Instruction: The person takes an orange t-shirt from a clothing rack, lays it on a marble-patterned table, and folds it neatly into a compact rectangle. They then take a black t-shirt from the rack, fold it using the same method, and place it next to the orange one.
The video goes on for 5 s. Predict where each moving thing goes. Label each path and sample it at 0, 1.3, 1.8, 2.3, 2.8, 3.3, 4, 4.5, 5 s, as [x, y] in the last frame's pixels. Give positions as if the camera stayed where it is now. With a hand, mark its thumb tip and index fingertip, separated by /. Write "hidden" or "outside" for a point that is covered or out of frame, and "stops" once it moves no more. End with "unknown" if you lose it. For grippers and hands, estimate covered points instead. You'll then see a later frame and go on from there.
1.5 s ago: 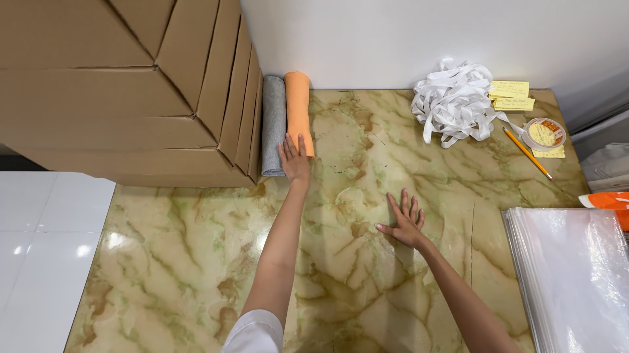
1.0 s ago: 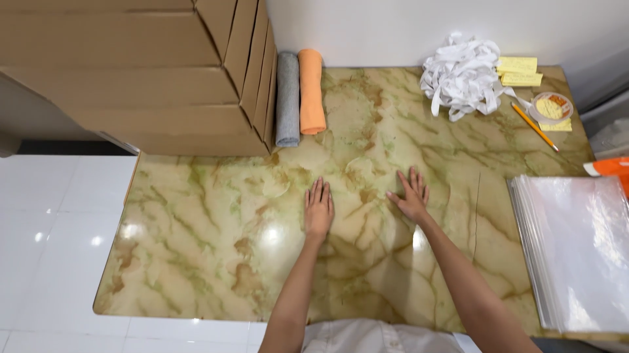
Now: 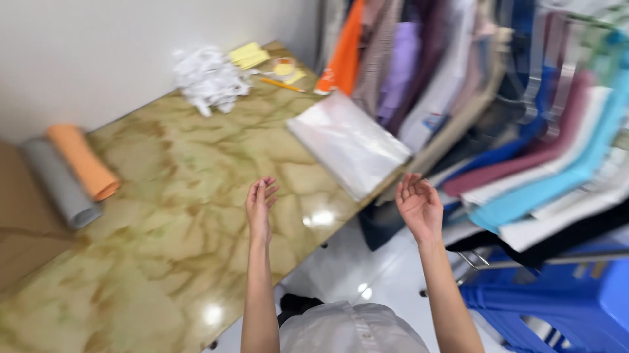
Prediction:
black t-shirt with grey print: [560, 245] [627, 225] outside outside [617, 282] outside outside outside [578, 284]
left hand: [262, 183]/[267, 178] outside outside outside outside/[621, 212] outside outside outside outside/[606, 247]
right hand: [428, 180]/[428, 184] outside outside outside outside outside outside outside [599, 251]/[589, 236]

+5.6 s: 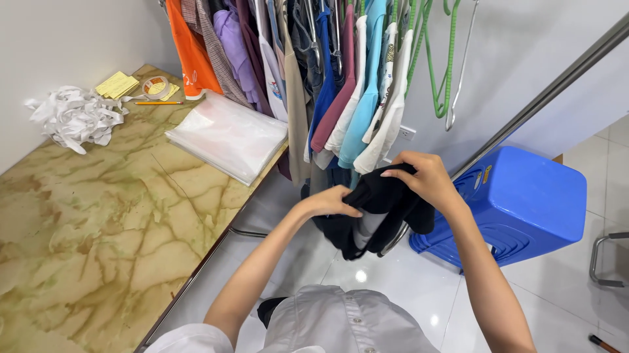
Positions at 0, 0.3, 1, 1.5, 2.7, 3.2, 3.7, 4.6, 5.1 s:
black t-shirt with grey print: [374, 209] [374, 223] [358, 206] [343, 199] [346, 208] [333, 219] [321, 222] [348, 206] [304, 198]
left hand: [356, 215]/[353, 211] [351, 213]/[353, 205] [302, 186]/[294, 182] [281, 157]/[280, 154] [276, 187]/[275, 190] [297, 169]/[297, 177] [316, 182]/[317, 174] [319, 182]/[317, 181] [296, 163]/[296, 157]
right hand: [387, 171]/[393, 170] [409, 189]/[416, 175] [419, 161]/[443, 167] [404, 187]/[405, 177] [424, 186]/[421, 192] [369, 166]/[370, 175] [321, 192]/[314, 183] [369, 178]/[357, 168] [337, 195]/[336, 183]

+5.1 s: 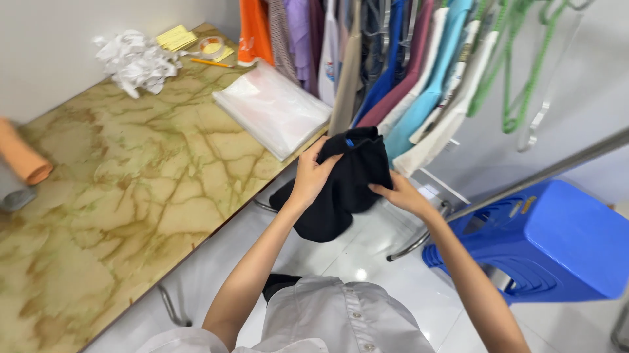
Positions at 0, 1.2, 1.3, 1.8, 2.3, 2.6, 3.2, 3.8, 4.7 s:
black t-shirt with grey print: [339, 186] [203, 207] [198, 204] [191, 186] [189, 184] [187, 196] [195, 203] [212, 207] [186, 205]
left hand: [341, 150]/[344, 144] [138, 202]/[132, 197] [132, 195]/[129, 193] [109, 157]/[110, 157] [122, 164]/[125, 160] [114, 180]/[142, 185] [157, 176]/[149, 173] [181, 193]/[169, 176] [148, 205]/[142, 207]
right hand: [371, 191]/[372, 179] [208, 150]/[212, 156] [200, 147]/[203, 155] [178, 121]/[185, 120] [180, 125]/[182, 123] [180, 147]/[185, 140] [170, 157]/[173, 142] [195, 169]/[179, 159] [193, 168]/[190, 166]

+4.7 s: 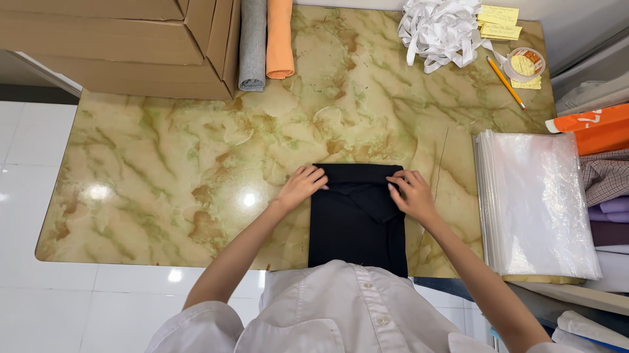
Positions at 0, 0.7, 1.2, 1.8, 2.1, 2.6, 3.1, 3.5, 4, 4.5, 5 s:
black t-shirt with grey print: [357, 216] [362, 222] [362, 211] [362, 203] [361, 202] [360, 210] stops
left hand: [328, 185]/[323, 181] [333, 192]/[338, 165] [338, 159]/[341, 142] [343, 152]/[341, 152] [331, 153]/[334, 151] [335, 166]/[347, 140] [337, 165]/[349, 144] [341, 167]/[352, 150] [365, 174]/[367, 154] [355, 176]/[359, 154] [360, 184]/[360, 157]
right hand: [390, 186]/[388, 181] [391, 194]/[389, 172] [395, 166]/[398, 154] [395, 164]/[399, 165] [393, 160]/[403, 150] [388, 173]/[390, 153] [389, 174]/[385, 151] [386, 173]/[384, 155] [382, 178]/[380, 156] [381, 172]/[379, 158] [388, 180]/[384, 161]

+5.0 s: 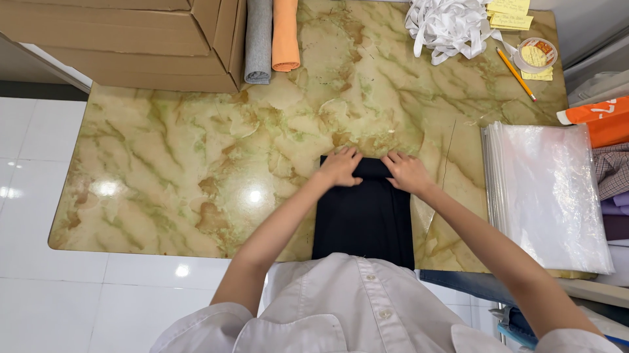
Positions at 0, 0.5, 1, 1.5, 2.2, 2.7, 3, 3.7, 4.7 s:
black t-shirt with grey print: [364, 208] [365, 210] [365, 213] [370, 207] [377, 202] [375, 206] [375, 205] [375, 207] [372, 201]
left hand: [360, 182]/[360, 155] [357, 183]/[364, 163] [357, 186]/[358, 167] [356, 167]/[358, 149] [365, 153]/[362, 139] [365, 178]/[360, 150] [363, 169]/[363, 150] [365, 173]/[367, 151] [345, 154]/[325, 118]
right hand: [388, 178]/[385, 159] [375, 193]/[376, 166] [372, 192]/[375, 167] [380, 171]/[386, 153] [385, 158]/[385, 136] [382, 170]/[384, 152] [375, 179]/[378, 151] [382, 178]/[383, 154] [378, 163]/[384, 139]

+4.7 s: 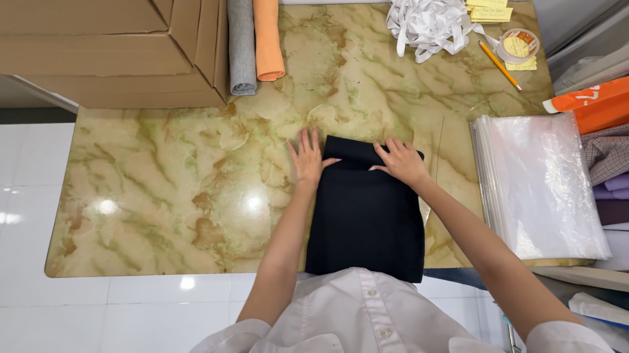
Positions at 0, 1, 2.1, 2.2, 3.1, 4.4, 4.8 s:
black t-shirt with grey print: [368, 206] [369, 202] [368, 208] [372, 209] [372, 214] [366, 202] [373, 192]
left hand: [338, 160]/[315, 125] [354, 162]/[352, 135] [355, 171]/[361, 146] [360, 169]/[364, 148] [358, 183]/[365, 157] [361, 190]/[352, 159] [357, 197]/[356, 186]
right hand: [372, 167]/[375, 142] [387, 170]/[385, 144] [384, 175]/[381, 148] [383, 180]/[384, 151] [368, 183]/[375, 162] [360, 172]/[365, 150] [368, 164]/[366, 144]

